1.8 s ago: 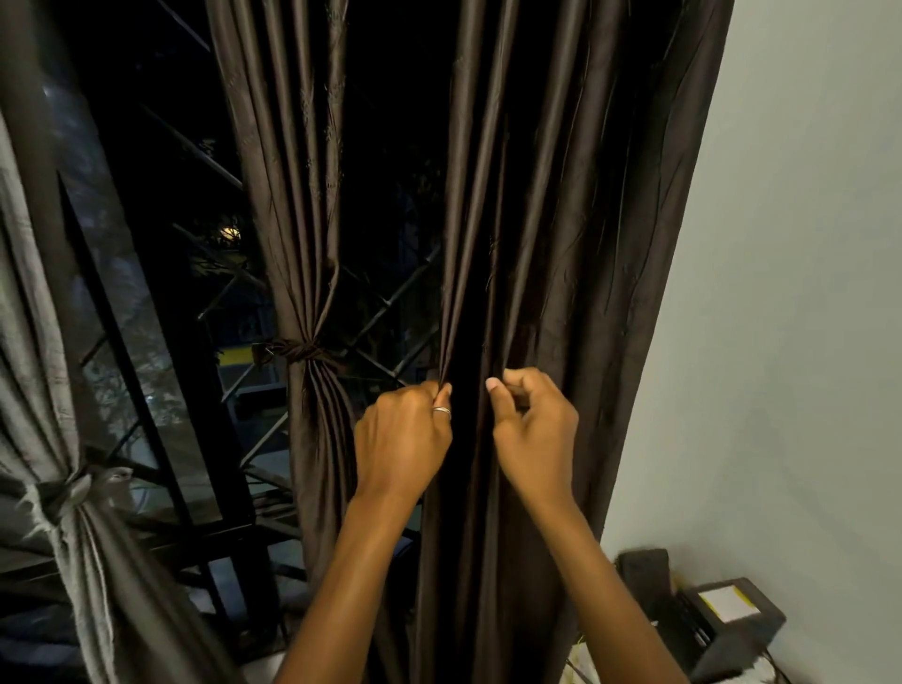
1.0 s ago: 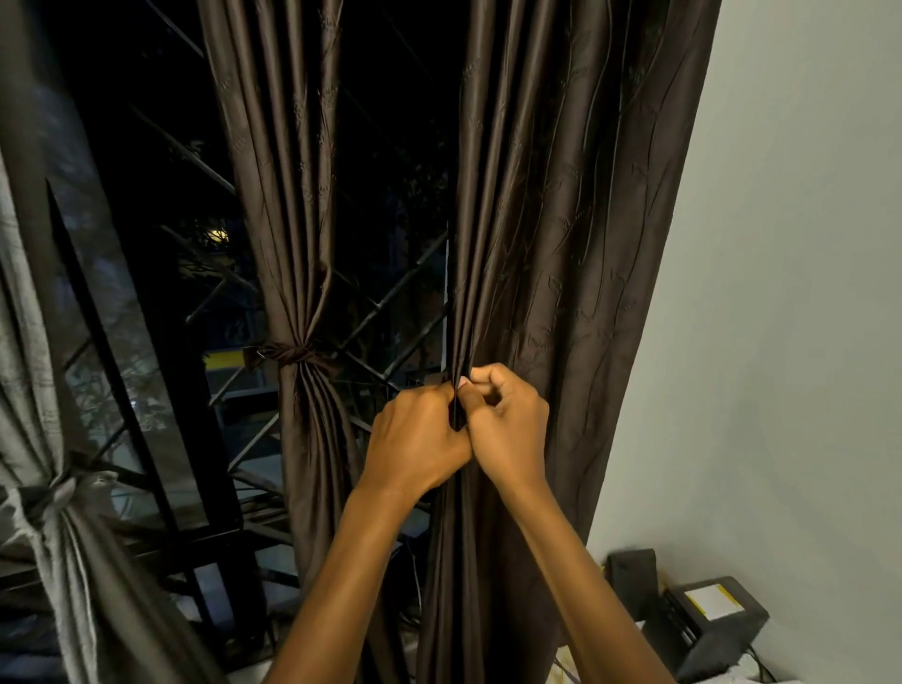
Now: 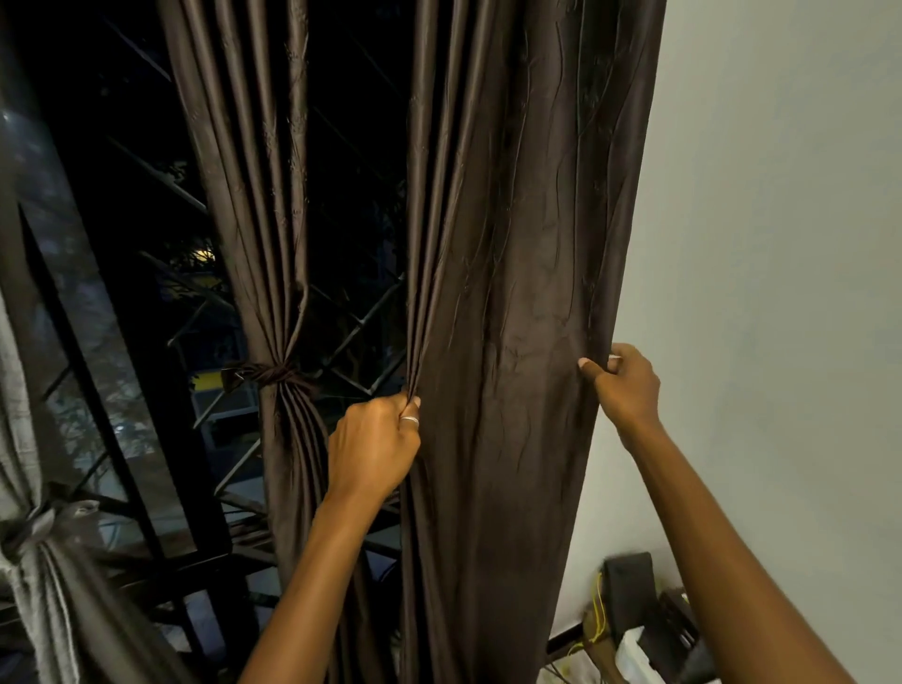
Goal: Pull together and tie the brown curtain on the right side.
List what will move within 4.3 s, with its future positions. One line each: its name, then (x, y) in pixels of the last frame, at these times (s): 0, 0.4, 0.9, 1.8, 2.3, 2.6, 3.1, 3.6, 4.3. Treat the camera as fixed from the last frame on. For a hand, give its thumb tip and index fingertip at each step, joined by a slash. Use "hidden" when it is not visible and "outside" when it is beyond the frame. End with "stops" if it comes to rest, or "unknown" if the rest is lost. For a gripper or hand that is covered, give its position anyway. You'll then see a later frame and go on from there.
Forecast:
brown curtain: (507, 360) (497, 371) (494, 368) (476, 361) (469, 361) (470, 360) (470, 364) stops
brown fabric curtain tie: hidden hidden hidden hidden hidden (521, 469) (504, 500) (525, 496) (545, 495)
left hand: (412, 399)/(400, 441) (403, 399)/(398, 438) (466, 412)/(464, 451) (444, 396)/(438, 428) (424, 403)/(450, 391) (423, 393)/(430, 411) (470, 423)/(448, 366) (457, 416)/(432, 376) (469, 419)/(458, 402)
right hand: (580, 357)/(598, 360) (574, 389)/(579, 416) (484, 406)/(478, 432) (478, 403)/(477, 390) (467, 397)/(459, 373) (468, 387)/(477, 375) (469, 389)/(458, 425) (477, 388)/(459, 396) (469, 393)/(480, 419)

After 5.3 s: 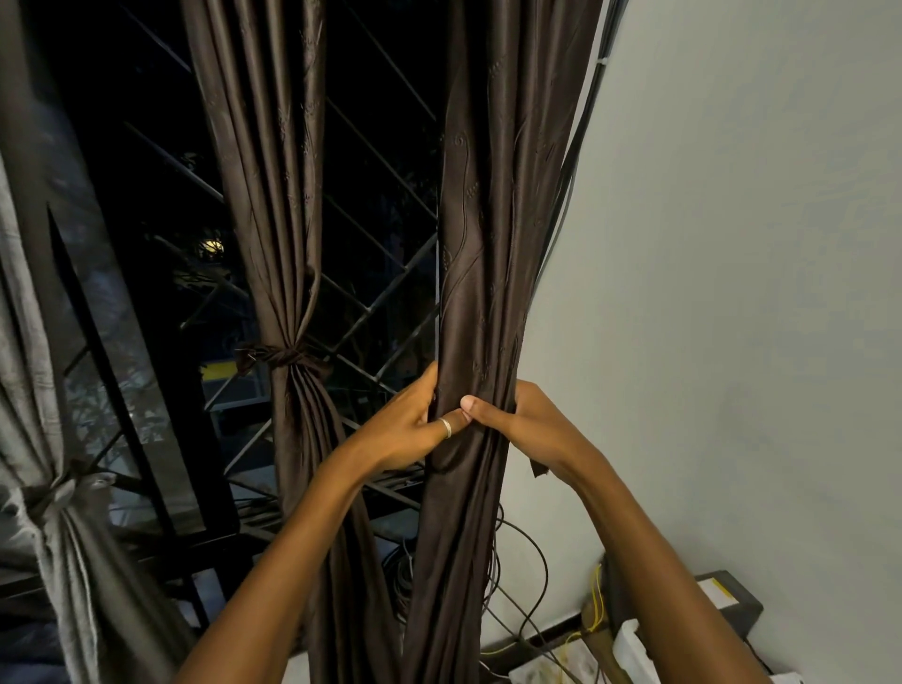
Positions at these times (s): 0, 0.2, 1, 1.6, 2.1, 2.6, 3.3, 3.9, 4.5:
brown curtain: (476, 361) (476, 362) (481, 359) (471, 360) (470, 359) (461, 364) (470, 353) (478, 332) (473, 351)
brown fabric curtain tie: (538, 467) (527, 455) (483, 412) (470, 395) (471, 393) (454, 412) (462, 401) (477, 394) (472, 408)
left hand: (476, 412)/(470, 354) (467, 407)/(462, 377) (473, 381)/(478, 404) (460, 392)/(461, 399) (460, 389)/(460, 403) (447, 391)/(447, 401) (454, 412)/(445, 421) (456, 419)/(456, 434) (455, 408)/(439, 415)
right hand: (465, 397)/(462, 381) (463, 395)/(469, 383) (502, 410)/(490, 396) (453, 436)/(472, 401) (443, 444)/(452, 421) (472, 429)/(462, 433) (462, 378)/(468, 384) (472, 341)/(479, 391) (481, 414)/(473, 384)

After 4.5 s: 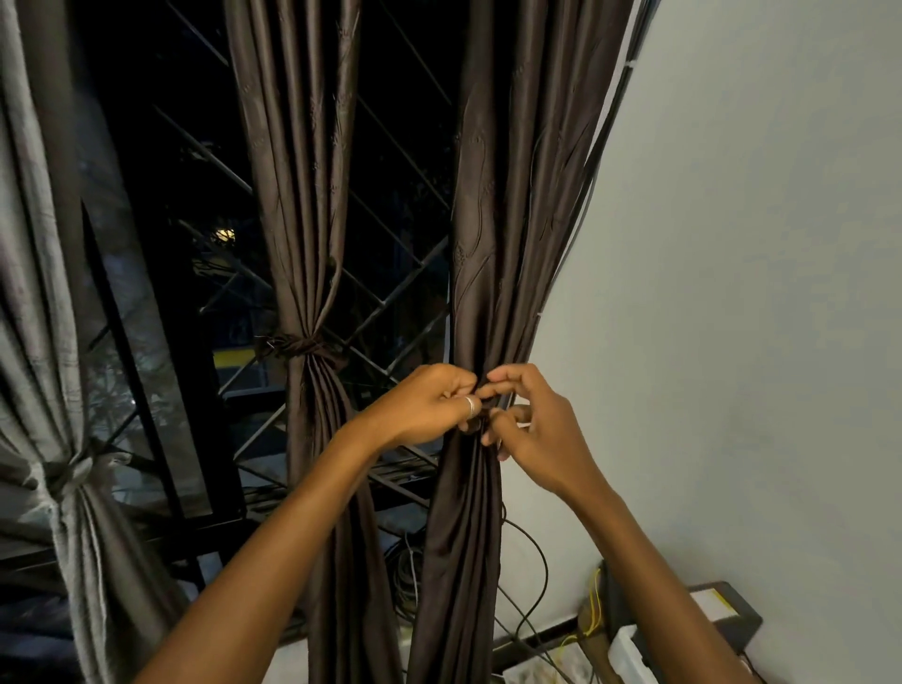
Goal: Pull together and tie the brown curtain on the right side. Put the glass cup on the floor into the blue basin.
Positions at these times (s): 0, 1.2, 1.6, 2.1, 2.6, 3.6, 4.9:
brown curtain: (488, 348) (490, 358) (498, 378) (491, 382) (489, 379) outside outside
brown fabric curtain tie: (483, 405) (484, 405) (491, 418) (492, 417) (493, 411) (467, 364) hidden
left hand: (469, 404)/(452, 410) (477, 391)/(460, 403) (472, 409)/(463, 443) (465, 410)/(463, 444) (455, 404)/(449, 436) (382, 548)/(392, 553) outside
right hand: (494, 411)/(488, 380) (493, 418)/(490, 413) (505, 423)/(504, 424) (524, 419)/(521, 422) (542, 414)/(539, 417) (468, 517)/(456, 515) outside

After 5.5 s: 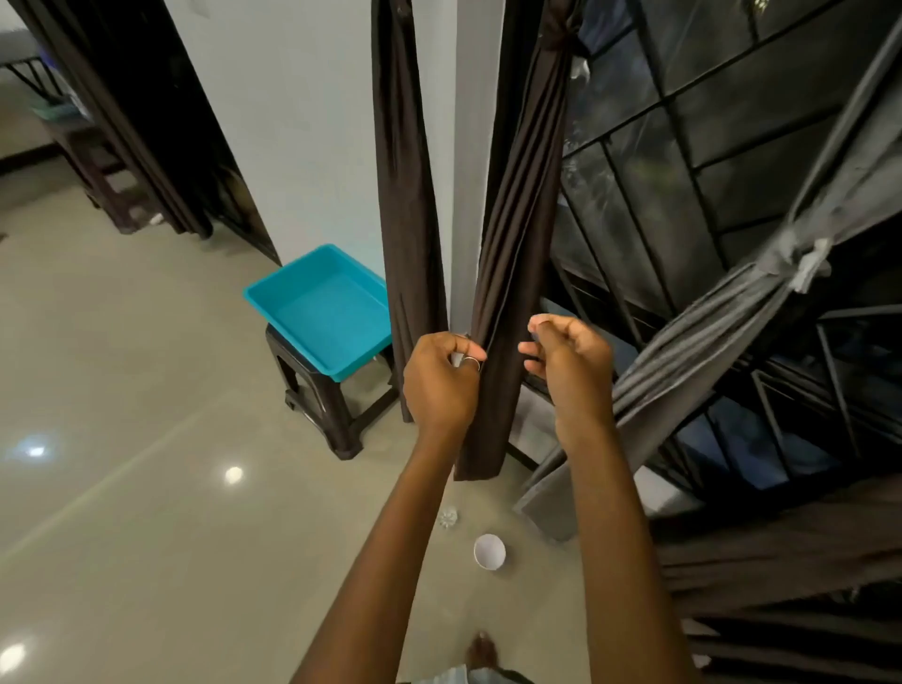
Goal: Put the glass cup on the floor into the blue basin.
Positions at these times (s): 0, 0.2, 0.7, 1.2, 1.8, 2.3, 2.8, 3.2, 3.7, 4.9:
clear glass cup: (411, 476) (411, 476) (411, 476) (411, 476) (411, 476) (411, 476) (411, 476) (411, 476) (410, 477) (392, 450)
left hand: (467, 349)/(472, 348) (449, 347)/(460, 345) (334, 335)/(336, 337) (288, 325)/(287, 327) (353, 345)/(350, 345) (377, 400)/(384, 399) (390, 455)/(390, 454) (397, 469)/(397, 466) (404, 475)/(402, 469) (380, 443)/(389, 437)
right hand: (545, 323)/(535, 319) (525, 315)/(516, 310) (397, 316)/(390, 315) (348, 328)/(340, 326) (405, 350)/(393, 353) (401, 412)/(398, 425) (403, 464)/(405, 470) (410, 478)/(412, 483) (413, 481)/(419, 487) (397, 455)/(408, 451)

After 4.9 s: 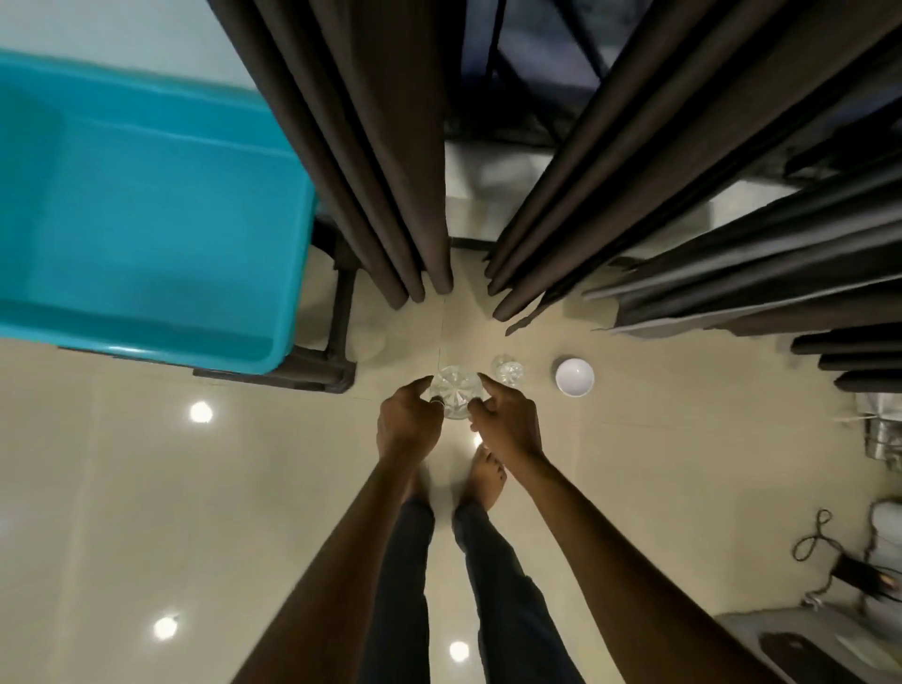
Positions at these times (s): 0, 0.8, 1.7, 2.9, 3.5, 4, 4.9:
clear glass cup: (455, 391) (323, 479) outside outside (18, 126) (57, 143) (54, 142)
left hand: (431, 396)/(431, 372) (266, 510)/(281, 482) outside outside outside/(8, 140) (23, 181)/(40, 152) outside/(1, 208)
right hand: (472, 397)/(475, 373) (360, 505)/(355, 457) outside outside outside/(32, 136) (27, 156)/(67, 147) outside/(80, 218)

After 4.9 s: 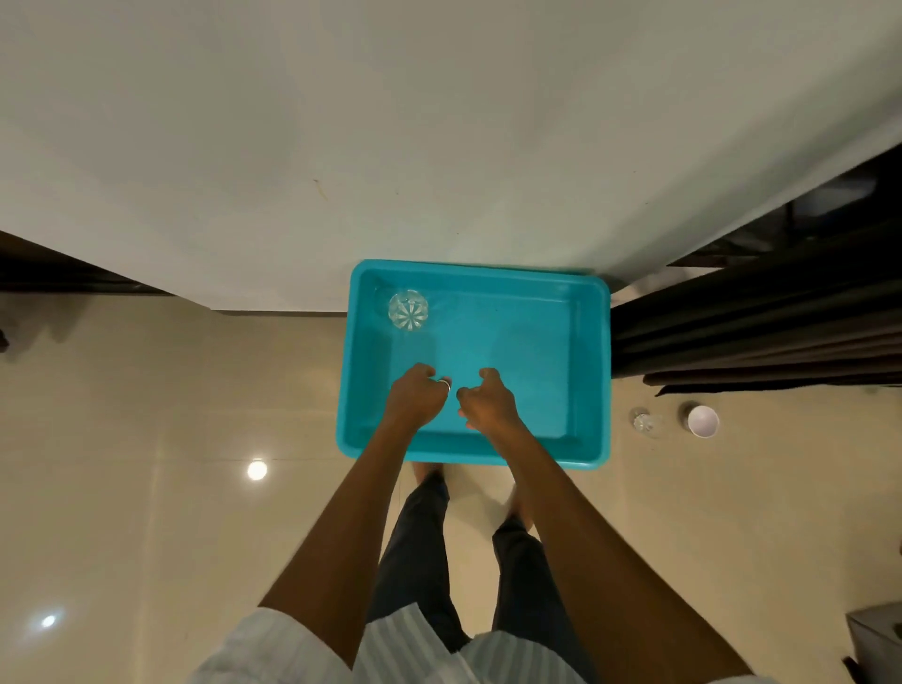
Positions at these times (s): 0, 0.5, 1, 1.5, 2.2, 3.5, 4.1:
left hand: (451, 380)/(433, 376) (541, 462)/(542, 467) (628, 516)/(625, 520) (742, 561)/(715, 564) outside (755, 467)/(751, 464) (675, 433)/(657, 428)
right hand: (456, 392)/(477, 375) (558, 464)/(569, 440) (680, 521)/(675, 488) (786, 587)/(779, 568) outside (782, 470)/(772, 456) (692, 441)/(686, 431)

